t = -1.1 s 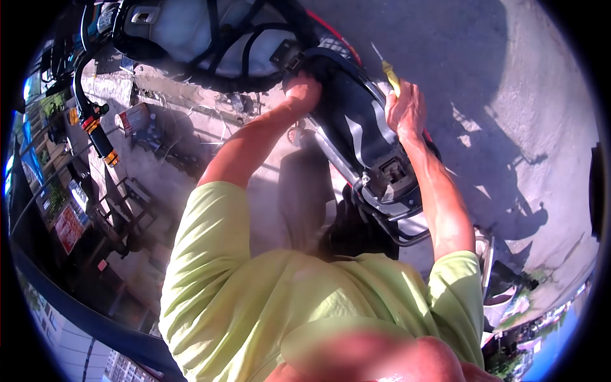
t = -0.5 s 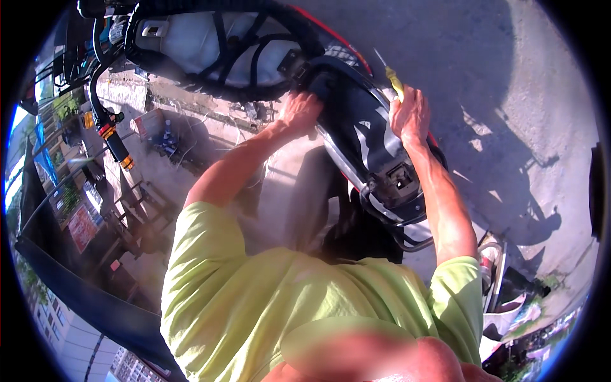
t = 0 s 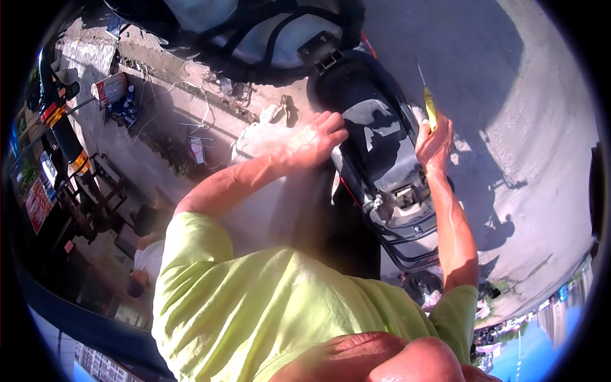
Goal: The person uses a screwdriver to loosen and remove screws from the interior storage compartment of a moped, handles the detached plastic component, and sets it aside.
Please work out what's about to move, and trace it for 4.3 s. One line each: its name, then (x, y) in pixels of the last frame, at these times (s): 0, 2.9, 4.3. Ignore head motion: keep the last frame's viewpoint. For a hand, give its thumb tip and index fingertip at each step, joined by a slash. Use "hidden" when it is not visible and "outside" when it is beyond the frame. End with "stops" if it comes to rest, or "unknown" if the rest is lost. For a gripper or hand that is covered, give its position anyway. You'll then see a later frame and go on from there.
yellow-handled screwdriver: (429, 102) (424, 110) (380, 96)
left hand: (332, 142)/(341, 137) (383, 130)/(370, 97) (378, 123)/(369, 93)
right hand: (426, 123)/(435, 111) (425, 128)/(433, 113) (387, 105)/(384, 90)

